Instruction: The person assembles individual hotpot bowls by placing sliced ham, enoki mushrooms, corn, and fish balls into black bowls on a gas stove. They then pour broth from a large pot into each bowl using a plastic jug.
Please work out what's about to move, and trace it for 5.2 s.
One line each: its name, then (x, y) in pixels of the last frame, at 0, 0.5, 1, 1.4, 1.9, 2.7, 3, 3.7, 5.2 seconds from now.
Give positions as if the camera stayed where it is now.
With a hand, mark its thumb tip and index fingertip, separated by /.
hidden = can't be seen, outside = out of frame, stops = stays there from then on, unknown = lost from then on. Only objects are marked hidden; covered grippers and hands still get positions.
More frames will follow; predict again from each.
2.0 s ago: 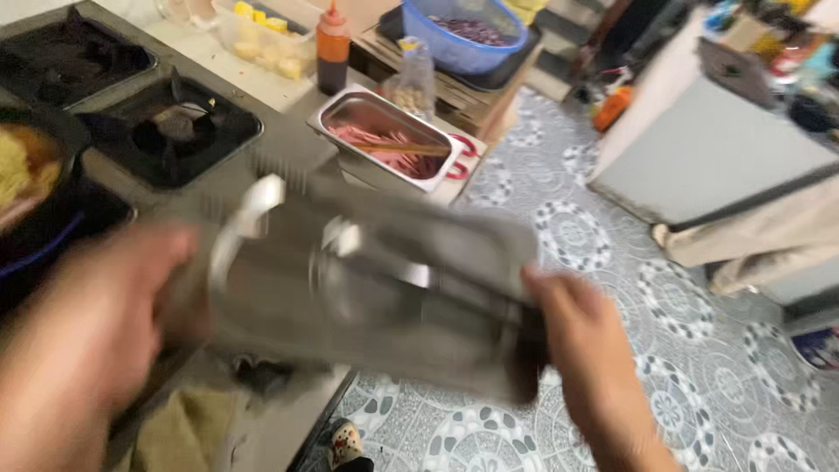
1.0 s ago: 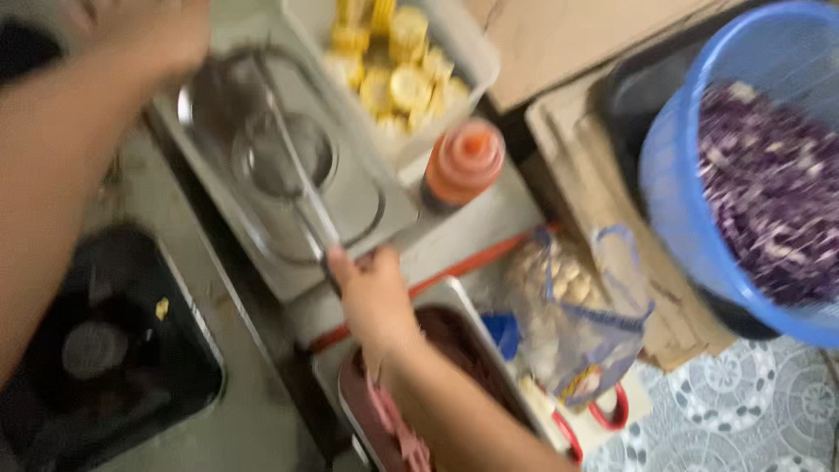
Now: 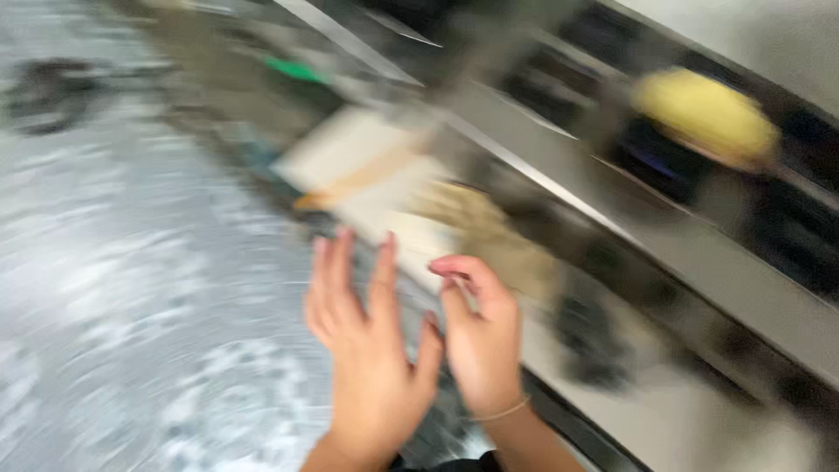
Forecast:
left hand: (425, 320)/(383, 243) (11, 66)/outside outside outside outside outside outside outside outside
right hand: (447, 275)/(437, 264) (114, 58)/(97, 51) outside outside outside outside outside outside outside

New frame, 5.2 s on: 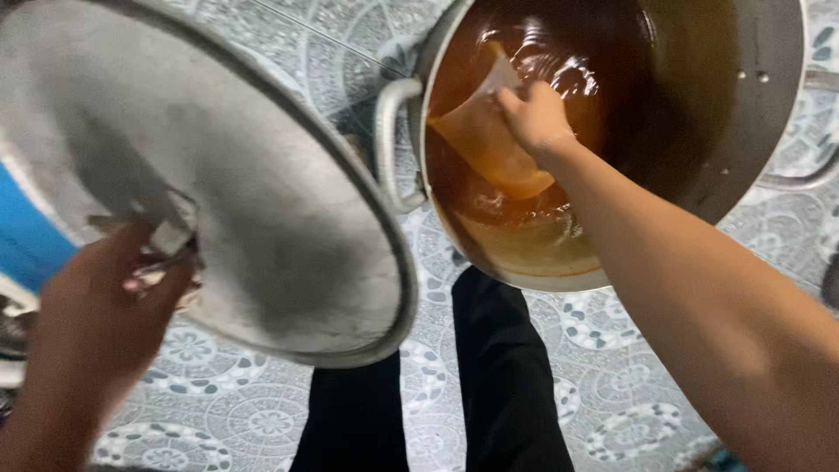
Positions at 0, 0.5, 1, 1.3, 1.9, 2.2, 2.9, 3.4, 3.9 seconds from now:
orange-stained plastic jug: (490, 134) (561, 182) (617, 185) (505, 164) (562, 158) (620, 193) (479, 135) (554, 97) outside
large round aluminium pot lid: (197, 184) (191, 211) (203, 204) (223, 165) (225, 197) (225, 193) (205, 175) (276, 199) (423, 212)
left hand: (194, 267)/(178, 255) (173, 258)/(146, 251) (197, 256)/(145, 233) (229, 246)/(191, 213) (208, 256)/(161, 216) (196, 270)/(151, 239) (188, 272)/(137, 241) (231, 263)/(187, 231) (345, 194)/(268, 133)
right hand: (499, 95)/(502, 111) (626, 101)/(621, 145) (580, 91)/(606, 116) (516, 89)/(520, 105) (655, 90)/(633, 133) (652, 82)/(659, 128) (514, 67)/(511, 91) (572, 155)/(557, 161) outside

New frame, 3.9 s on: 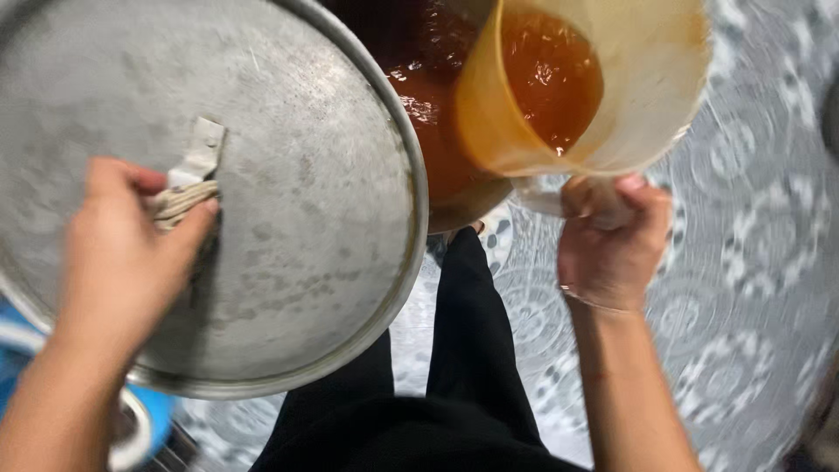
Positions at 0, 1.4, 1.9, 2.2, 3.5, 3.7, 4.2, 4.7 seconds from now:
orange-stained plastic jug: (577, 81) outside outside outside outside outside outside outside
large round aluminium pot lid: (203, 184) (517, 153) hidden hidden hidden hidden hidden hidden
left hand: (210, 206)/(150, 186) (541, 284)/(570, 252) outside outside outside outside outside outside
right hand: (634, 181)/(607, 189) outside outside outside outside outside outside outside

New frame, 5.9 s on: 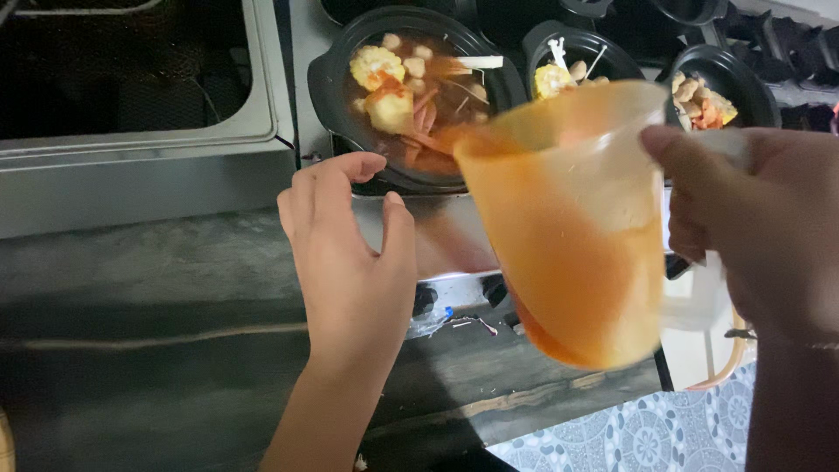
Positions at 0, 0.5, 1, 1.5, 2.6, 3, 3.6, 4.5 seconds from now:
orange-stained plastic jug: (570, 223) (700, 149) (713, 179) (688, 165) (720, 162) (719, 159) (760, 131) (830, 142)
left hand: (396, 202)/(382, 165) (469, 208)/(456, 171) (565, 200)/(556, 170) (551, 198)/(538, 170) (560, 198)/(547, 170) (556, 192)/(540, 163) (615, 222)/(605, 188) (698, 207)/(694, 177)
right hand: (665, 134)/(684, 204) outside/(831, 198) (803, 97)/(744, 135) (737, 68)/(712, 110) (743, 56)/(742, 98) (747, 48)/(751, 95) outside outside/(828, 89)

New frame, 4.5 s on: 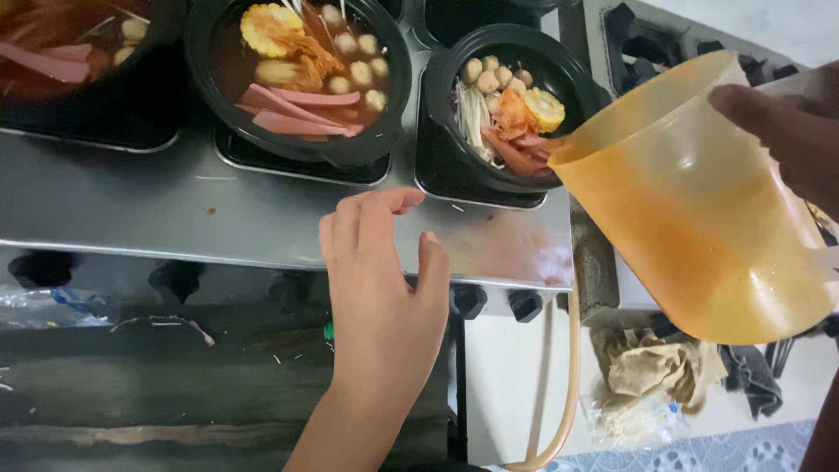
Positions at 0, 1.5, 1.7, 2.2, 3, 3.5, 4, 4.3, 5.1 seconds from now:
orange-stained plastic jug: (695, 203) (667, 145) (632, 227) hidden hidden hidden hidden hidden outside
left hand: (427, 242)/(415, 199) (381, 278)/(356, 232) (286, 340)/(247, 292) unknown
right hand: (722, 106)/(702, 138) (658, 100)/(659, 131) (804, 192)/(702, 215) unknown

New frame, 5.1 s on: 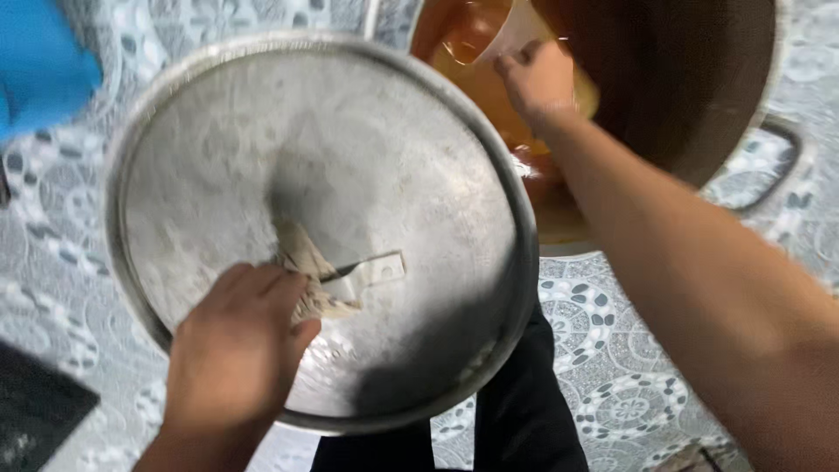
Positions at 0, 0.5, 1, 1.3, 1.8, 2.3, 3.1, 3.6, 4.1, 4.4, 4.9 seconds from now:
orange-stained plastic jug: (511, 66) (657, 171) (536, 90) (596, 85) outside outside outside outside outside outside outside
large round aluminium pot lid: (321, 233) (451, 294) (334, 261) (333, 254) (564, 199) (574, 142) hidden hidden hidden hidden hidden
left hand: (316, 328)/(301, 284) (395, 333)/(391, 295) (314, 338)/(309, 297) (308, 333)/(302, 301) (498, 218)/(488, 193) (514, 150)/(513, 120) outside outside outside outside outside
right hand: (497, 52)/(516, 58) (681, 212)/(661, 227) (496, 70)/(511, 80) (627, 144)/(611, 163) outside outside outside outside outside outside outside

